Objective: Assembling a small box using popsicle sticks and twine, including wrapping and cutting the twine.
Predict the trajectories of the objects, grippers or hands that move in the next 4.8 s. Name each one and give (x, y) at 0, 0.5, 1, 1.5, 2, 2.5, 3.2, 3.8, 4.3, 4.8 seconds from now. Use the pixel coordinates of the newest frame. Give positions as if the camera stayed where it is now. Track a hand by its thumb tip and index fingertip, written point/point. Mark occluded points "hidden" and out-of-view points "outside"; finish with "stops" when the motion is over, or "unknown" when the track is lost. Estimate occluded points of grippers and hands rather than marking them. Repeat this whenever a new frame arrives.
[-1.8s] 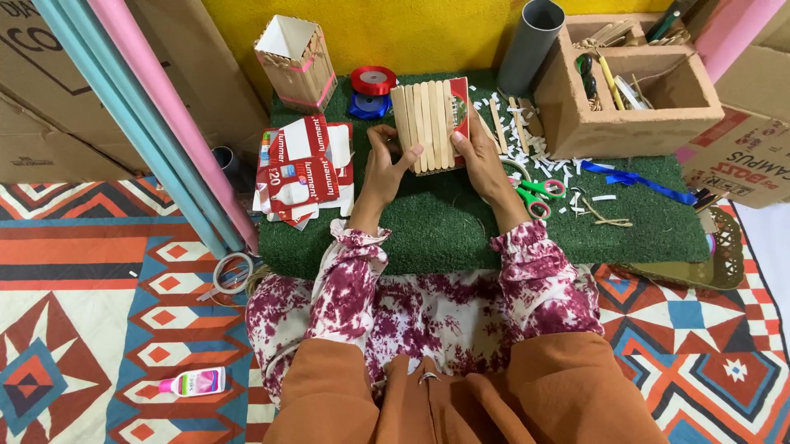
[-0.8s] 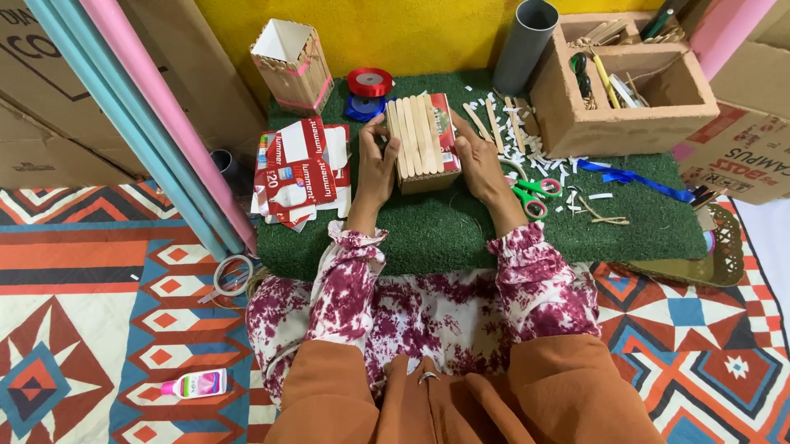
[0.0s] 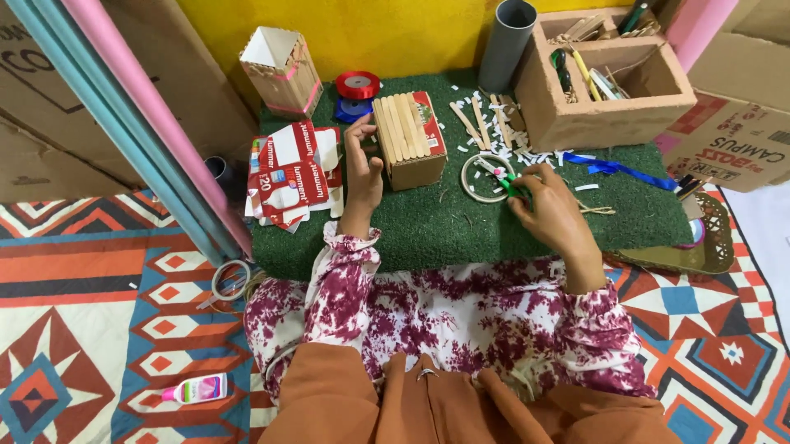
green-handled scissors: (507, 183) (503, 173) (461, 180) (475, 159) (525, 148) (556, 145) (555, 147) (534, 202) (519, 198) (520, 197)
thin roll of white tape: (486, 176) (486, 176) (486, 176) (486, 176) (486, 176) (491, 180) (493, 171) (475, 164) (482, 169) (486, 170)
left hand: (379, 161)/(376, 127) (387, 162)/(380, 126) (395, 172)/(379, 118) (391, 161)/(379, 116) (378, 138)/(375, 112) (482, 209)/(493, 194) (480, 190)/(484, 183) (470, 181)/(473, 178) (477, 184)/(477, 177) (477, 183)/(480, 178)
right hand: (514, 203)/(514, 188) (504, 190)/(506, 153) (444, 192)/(461, 161) (454, 172)/(469, 141) (503, 162)/(526, 124) (537, 151)/(545, 128) (529, 155)/(540, 130) (527, 221)/(524, 177) (522, 220)/(511, 184) (522, 221)/(511, 188)

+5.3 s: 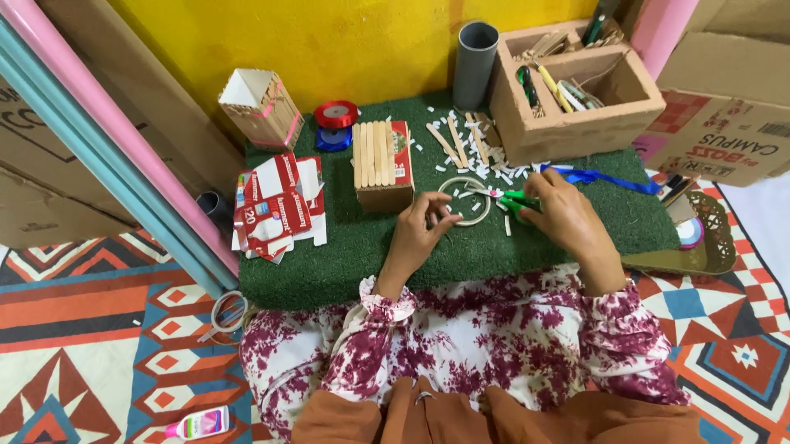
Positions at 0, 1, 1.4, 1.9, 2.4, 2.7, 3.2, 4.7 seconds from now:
wooden popsicle stick: (458, 142) (454, 130) (441, 125) (440, 182) (443, 185) (443, 185) (446, 190) (453, 199)
left hand: (459, 212)/(449, 199) (440, 200)/(434, 206) (433, 199)/(436, 193) (431, 201)/(436, 185) (430, 205)/(436, 191) (431, 206)/(437, 196) (432, 207)/(437, 204) (437, 212)/(438, 210)
right hand: (528, 216)/(528, 195) (462, 143)/(461, 131) (444, 141)/(459, 120) (438, 207)/(440, 196) (439, 203)/(433, 196) (440, 205)/(435, 198) (446, 201)/(438, 199) (450, 203)/(483, 172)

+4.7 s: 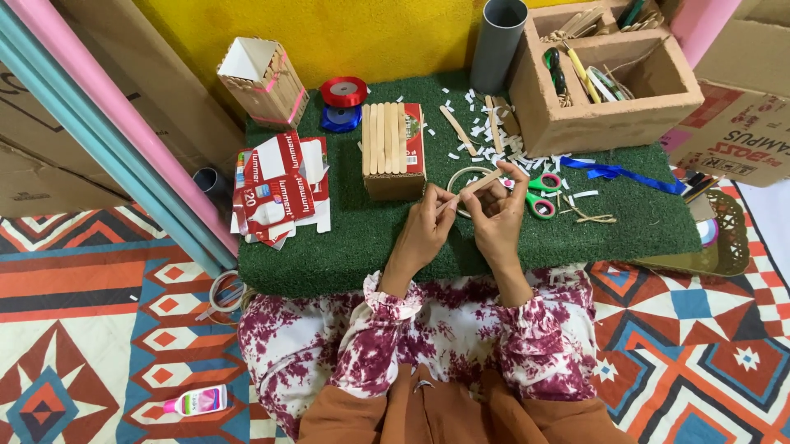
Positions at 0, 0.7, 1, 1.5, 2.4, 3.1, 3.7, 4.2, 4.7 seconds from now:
right hand: (466, 194)/(503, 162) (462, 197)/(502, 162) (464, 196)/(503, 161) (464, 199)/(504, 161) (466, 195)/(462, 183) (458, 195)/(461, 185) (461, 196)/(460, 188) (459, 196)/(462, 196) (482, 192)/(479, 194)

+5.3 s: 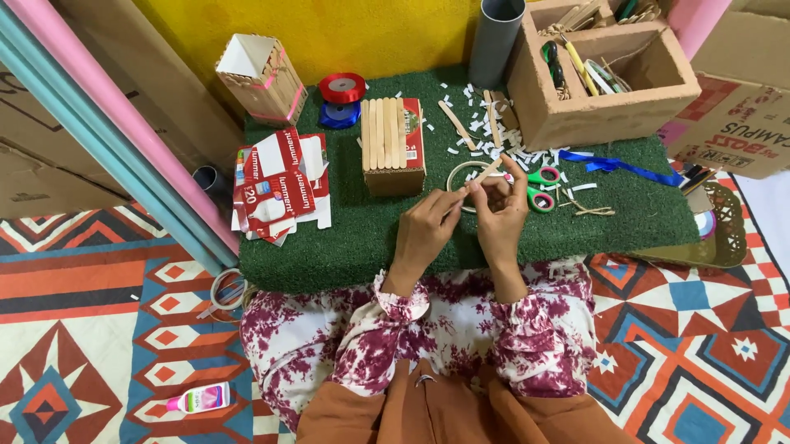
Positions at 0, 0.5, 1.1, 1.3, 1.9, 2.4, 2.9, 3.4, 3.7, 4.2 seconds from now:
cardboard box covered with popsicle sticks: (393, 144) (393, 144) (393, 144) (393, 144) (387, 170) (384, 174) stops
wooden popsicle stick: (476, 181) (482, 182) (488, 177) (488, 177) (484, 177) (406, 171) stops
left hand: (460, 201)/(463, 196) (457, 200)/(457, 197) (405, 171)/(405, 182) (379, 102)/(374, 98) (390, 147)/(389, 124) (396, 157)/(395, 131) (401, 160)/(397, 126) (401, 161)/(395, 126) (401, 161)/(395, 128) (390, 162)/(384, 130)
right hand: (476, 187)/(507, 158) (483, 181)/(485, 180) (486, 180)/(489, 175) (485, 180)/(489, 174) (484, 182)/(489, 174) (410, 177)/(412, 164) (412, 176)/(407, 165) (409, 176)/(407, 167) (410, 178)/(411, 172) (406, 181)/(422, 167)

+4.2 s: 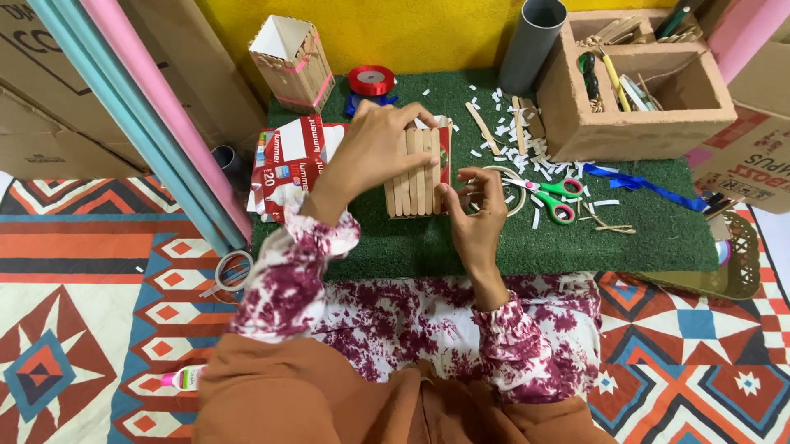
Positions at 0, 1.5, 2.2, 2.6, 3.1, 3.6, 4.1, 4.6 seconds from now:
cardboard box covered with popsicle sticks: (417, 171) (421, 168) (422, 139) stops
thin roll of white tape: (501, 191) (501, 191) (501, 191) (501, 191) (501, 191) (501, 191) (510, 171) (547, 178)
wooden popsicle stick: (437, 171) (440, 165) (440, 128) stops
left hand: (427, 161)/(426, 128) (443, 158)/(434, 126) (410, 73)/(417, 62) (384, 148)/(385, 121) (385, 152)/(382, 122) (400, 176)/(391, 145) (418, 187)/(410, 165) (520, 196)/(529, 181)
right hand: (440, 182)/(458, 170) (463, 186)/(452, 168) (468, 187)/(457, 165) (461, 192)/(453, 164) (455, 194)/(454, 163) (512, 224)/(506, 207) (522, 195)/(521, 185) (538, 194)/(541, 176)

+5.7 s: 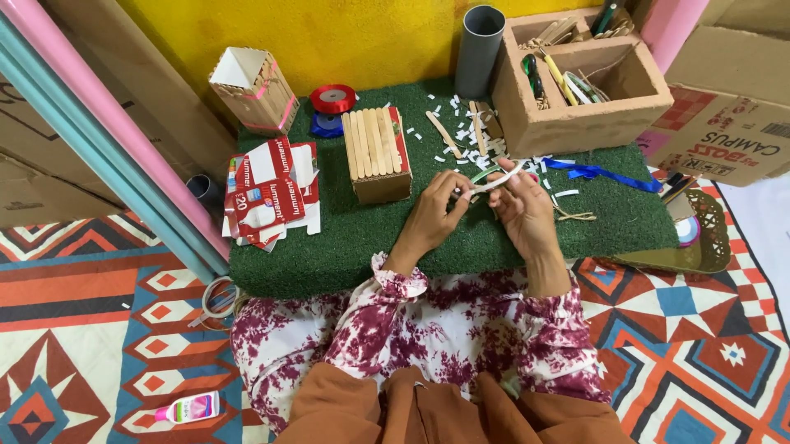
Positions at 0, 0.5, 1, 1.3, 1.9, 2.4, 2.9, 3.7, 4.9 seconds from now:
green-handled scissors: (532, 178) (504, 191) (508, 188) (491, 223) (451, 216) (449, 212) (474, 200) (483, 161) hidden
thin roll of white tape: (499, 178) (488, 174) (476, 169) (476, 166) (479, 167) (481, 165) (474, 181) (464, 182) (464, 182)
left hand: (469, 192)/(465, 196) (459, 181)/(458, 186) (447, 176)/(448, 184) (448, 178)/(448, 185) (447, 181)/(447, 186) (444, 180)/(443, 186) (452, 178)/(451, 186) (463, 186)/(467, 186) (455, 170)/(459, 169)
right hand: (514, 177)/(504, 159) (533, 203)/(526, 191) (542, 209)/(548, 189) (503, 231)/(510, 203) (468, 226)/(457, 231) (467, 223)/(455, 224) (487, 209)/(488, 202) (474, 185)/(469, 198) (448, 130)/(447, 111)

